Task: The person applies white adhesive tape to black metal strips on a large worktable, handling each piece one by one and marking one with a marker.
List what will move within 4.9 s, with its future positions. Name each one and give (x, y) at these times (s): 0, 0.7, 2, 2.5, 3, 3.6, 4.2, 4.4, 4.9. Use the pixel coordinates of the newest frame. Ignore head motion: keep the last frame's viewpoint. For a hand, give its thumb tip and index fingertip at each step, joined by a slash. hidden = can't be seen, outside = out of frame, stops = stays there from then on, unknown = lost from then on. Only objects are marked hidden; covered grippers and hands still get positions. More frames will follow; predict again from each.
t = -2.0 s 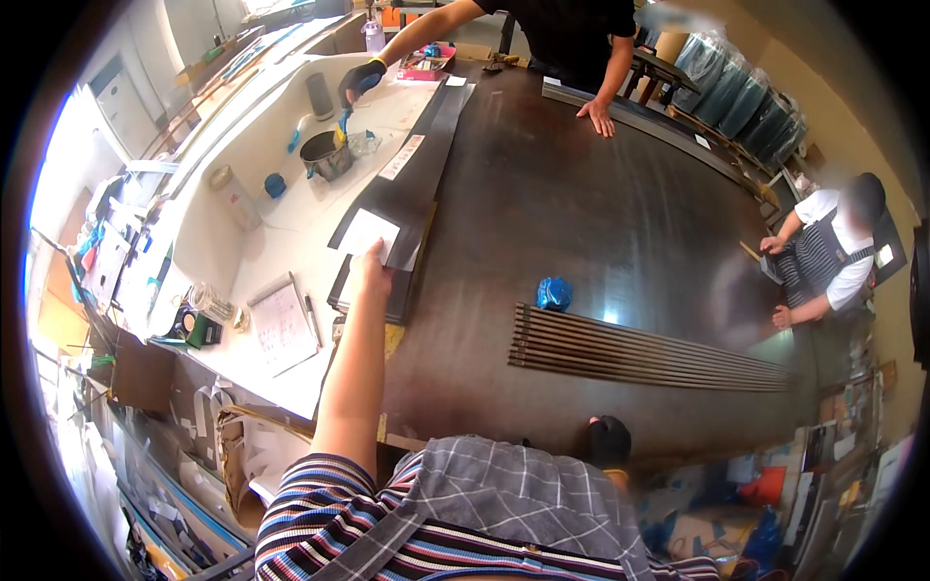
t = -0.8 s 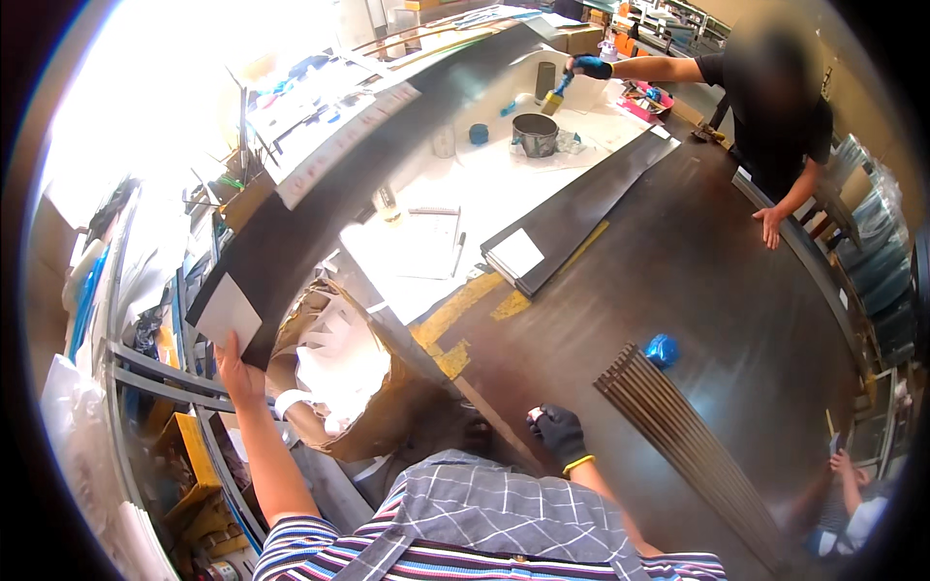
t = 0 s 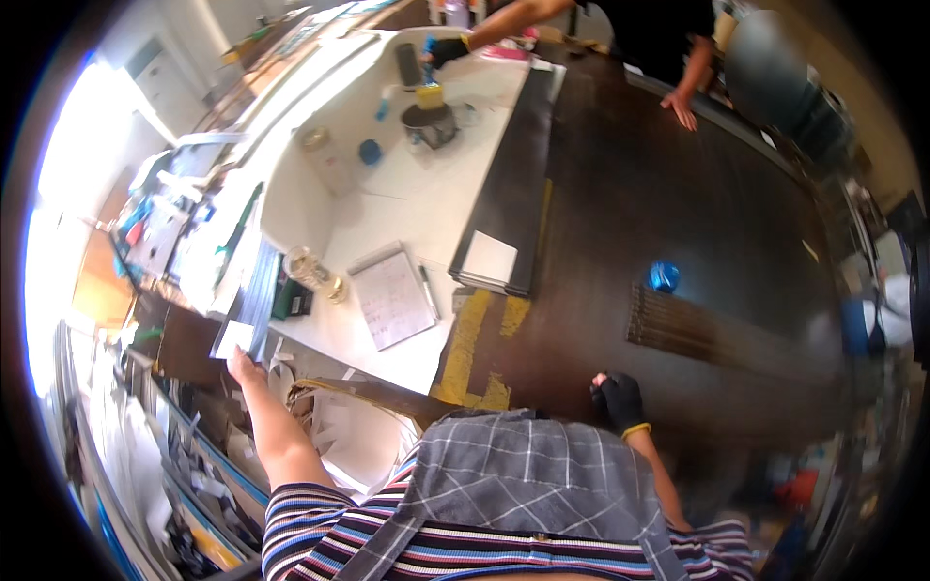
bundle of long black strips: (517, 163) (517, 163) (593, 33) (750, 231) (717, 419) (712, 421) (694, 421) stops
white paper square: (490, 259) (490, 259) (540, 11) (319, 290) (593, 386) (633, 410) (620, 406) stops
left hand: (236, 340)/(237, 338) (447, 273)/(462, 280) (514, 24)/(524, 16) (389, 309)/(405, 249) (573, 385)/(575, 360) (722, 496)/(741, 481) (508, 323)/(507, 311) (446, 288)/(448, 280) (439, 292)/(442, 284)
right hand: (602, 380)/(597, 390) (604, 377)/(596, 388) (602, 353)/(593, 364) (854, 321)/(848, 282) (721, 437)/(709, 441) (699, 412)/(700, 406) (659, 404)/(662, 401) (667, 413)/(663, 419) (667, 412)/(662, 418)

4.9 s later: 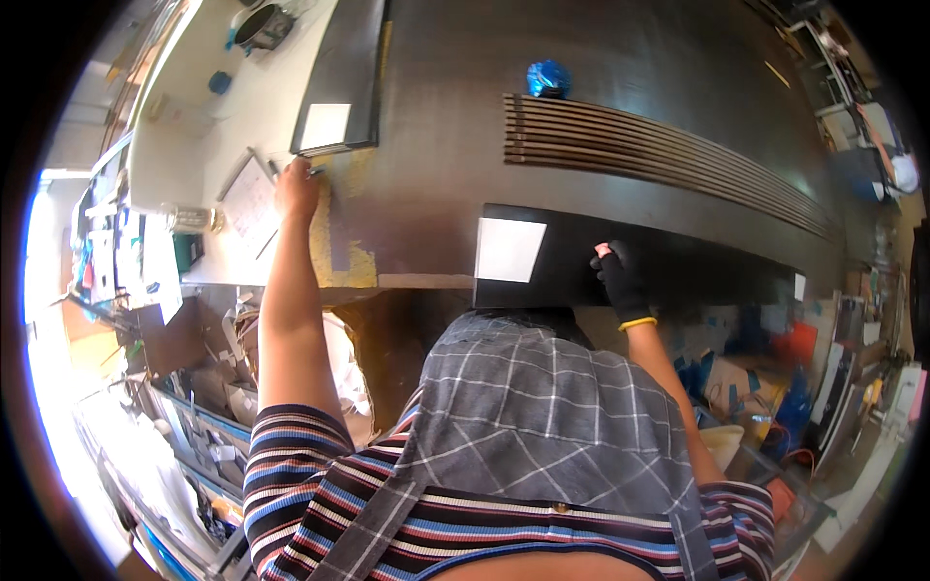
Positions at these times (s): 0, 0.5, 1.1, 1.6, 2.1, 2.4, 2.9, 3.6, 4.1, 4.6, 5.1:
small metal blade: (314, 171) (322, 178) (332, 187) (467, 224) (547, 223) (543, 228) (561, 221) stops
white paper square: (510, 250) (510, 250) (510, 250) (510, 250) (510, 250) (510, 250) (510, 250) (330, 218) (325, 238) stops
left hand: (305, 178)/(307, 169) (309, 180)/(312, 178) (322, 191)/(327, 186) (458, 237)/(451, 234) (518, 273)/(533, 254) (517, 271)/(529, 247) (527, 241)/(530, 237) (338, 215)/(321, 197) (499, 221)/(504, 201) (502, 205)/(506, 189) (483, 216)/(503, 217)
right hand: (600, 247)/(597, 255) (601, 246)/(598, 253) (590, 251)/(591, 253) (525, 256)/(524, 254) (557, 228)/(561, 226) (551, 231)/(556, 231) (567, 230)/(571, 227) (567, 229)/(572, 226) (564, 229)/(569, 224) (563, 227)/(568, 223) (570, 220)/(573, 218)

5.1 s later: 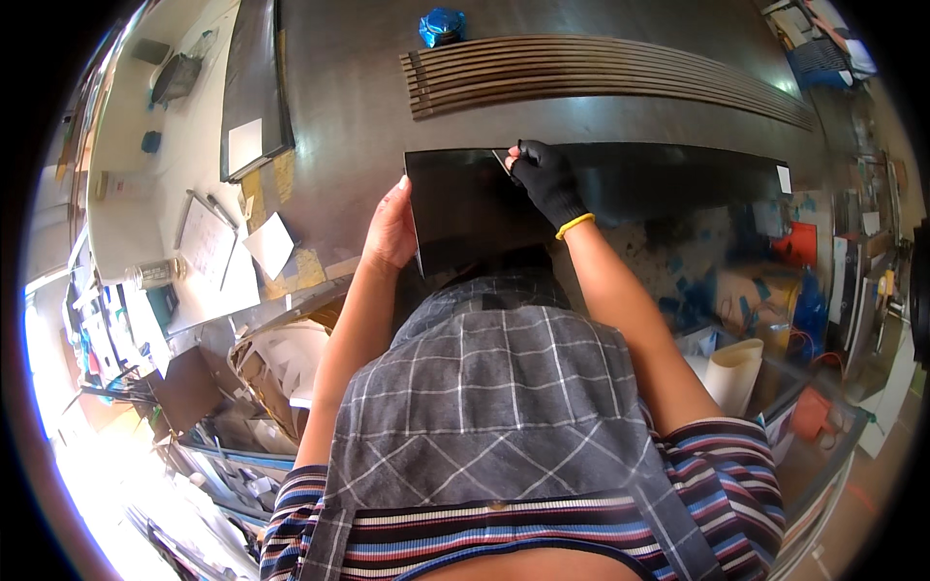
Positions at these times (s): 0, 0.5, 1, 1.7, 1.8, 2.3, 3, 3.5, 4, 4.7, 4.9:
white paper square: hidden (413, 201) (413, 201) (413, 201) (413, 201) (436, 204) (278, 222) stops
left hand: (407, 178)/(431, 173) (417, 183)/(439, 192) (560, 210)/(553, 164) (450, 209)/(448, 178) (449, 207)/(447, 177) (461, 176)/(463, 171) (367, 180)/(361, 153) (421, 159)/(428, 157) (425, 174)/(451, 169) (414, 171)/(440, 168) (407, 169)/(440, 165)
right hand: (508, 159)/(511, 156) (525, 160)/(526, 153) (508, 215)/(508, 205) (490, 162)/(497, 158) (487, 164)/(495, 156) (502, 157)/(505, 160) (498, 161)/(502, 161) stops

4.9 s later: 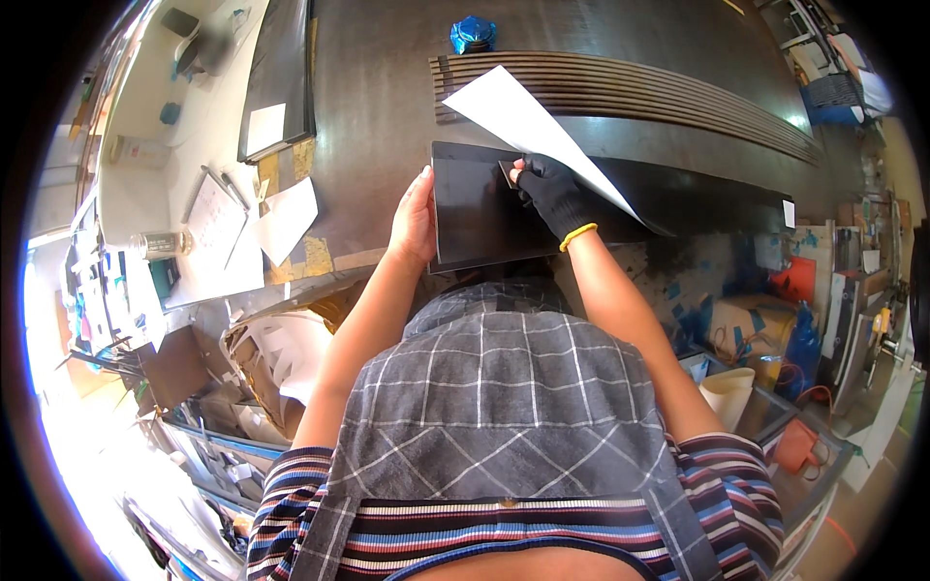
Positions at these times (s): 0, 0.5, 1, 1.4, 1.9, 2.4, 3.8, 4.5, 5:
small metal blade: (506, 171) (506, 183) (489, 216) (503, 173) (503, 171) (496, 175) (465, 296) (493, 183) (492, 183)
white paper square: (425, 200) (425, 200) (425, 200) (425, 200) (425, 200) (454, 209) (266, 218) stops
left hand: (425, 170)/(457, 170) (437, 183)/(446, 193) (468, 187)/(482, 175) (461, 195)/(477, 151) (461, 197)/(477, 152) (473, 177)/(484, 169) (449, 141)/(480, 157) (483, 118)/(500, 128) (454, 204)/(480, 178)
right hand: (513, 171)/(513, 173) (516, 183)/(517, 180) (497, 216)/(503, 210) (508, 170)/(514, 168) (506, 169)/(515, 167) (501, 172)/(509, 163) (481, 289)/(481, 283) (498, 177)/(504, 160) (496, 181)/(504, 170)

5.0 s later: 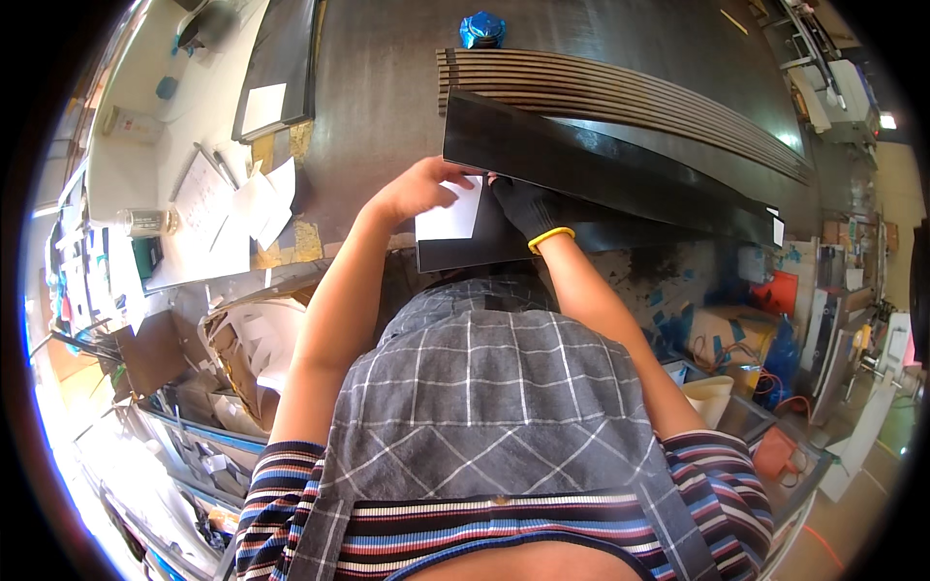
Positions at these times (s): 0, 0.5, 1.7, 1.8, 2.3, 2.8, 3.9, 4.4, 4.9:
bundle of long black strips: (613, 189) (612, 182) (614, 184) (612, 184) (614, 183) (603, 202) (594, 207) stops
small metal blade: (488, 179) (494, 179) (505, 175) (501, 177) (494, 193) (545, 267) (550, 199) stops
white paper square: (449, 209) (451, 213) (424, 231) (316, 238) (271, 202) stops
left hand: (451, 197)/(479, 172) (474, 184)/(479, 172) (401, 251)/(398, 245) (293, 270)/(289, 269) (420, 122)/(443, 144) (446, 217)/(434, 208) (433, 227)/(427, 209) (425, 207)/(440, 198) (426, 209)/(415, 198)
right hand: (492, 177)/(501, 167) (501, 177)/(508, 160) (508, 172)/(516, 163) (506, 171)/(514, 163) (501, 197)/(504, 189) (557, 272)/(554, 275) (555, 191)/(548, 193) stops

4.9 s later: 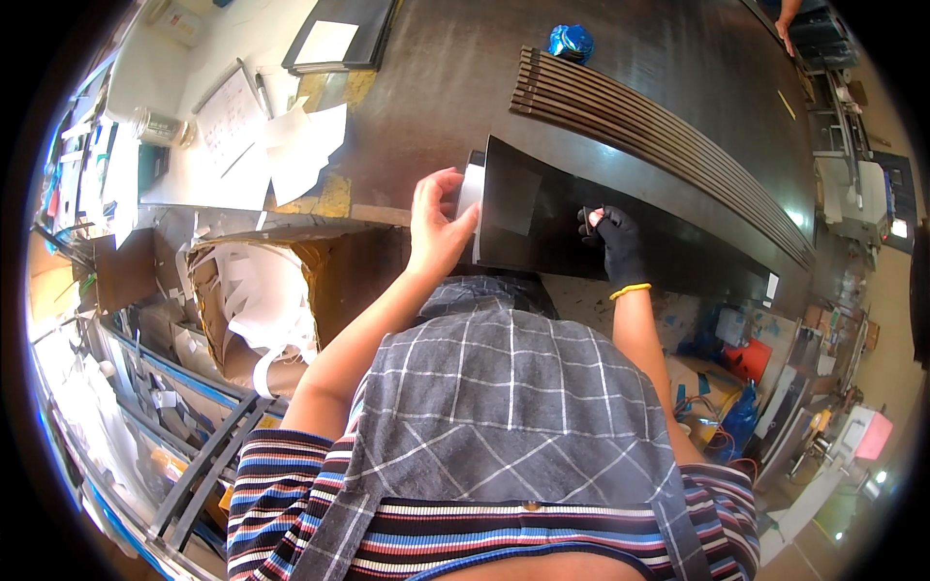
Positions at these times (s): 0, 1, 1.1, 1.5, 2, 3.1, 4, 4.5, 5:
bundle of long black strips: (632, 241) (641, 235) (641, 234) (649, 232) (647, 232) (665, 235) (656, 229) stops
small metal blade: (587, 221) (555, 267) (580, 252) (597, 226) (543, 264) (557, 177) (558, 182) (563, 186) (566, 185)
white paper square: (472, 193) (472, 193) (472, 193) (472, 193) (472, 193) (472, 193) (527, 193) (387, 205) (311, 142)
left hand: (473, 198)/(465, 183) (485, 176)/(516, 186) (483, 176)/(516, 183) (495, 190)/(494, 177) (552, 171)/(550, 155) (634, 133)/(616, 107) (550, 161)/(555, 151) (343, 214)/(343, 214) (467, 139)/(478, 134)
right hand: (593, 213)/(586, 214) (564, 269)/(558, 264) (587, 249)/(583, 246) (605, 222)/(599, 220) (550, 269)/(550, 268) (565, 174)/(568, 179) (568, 181)/(577, 168) stops

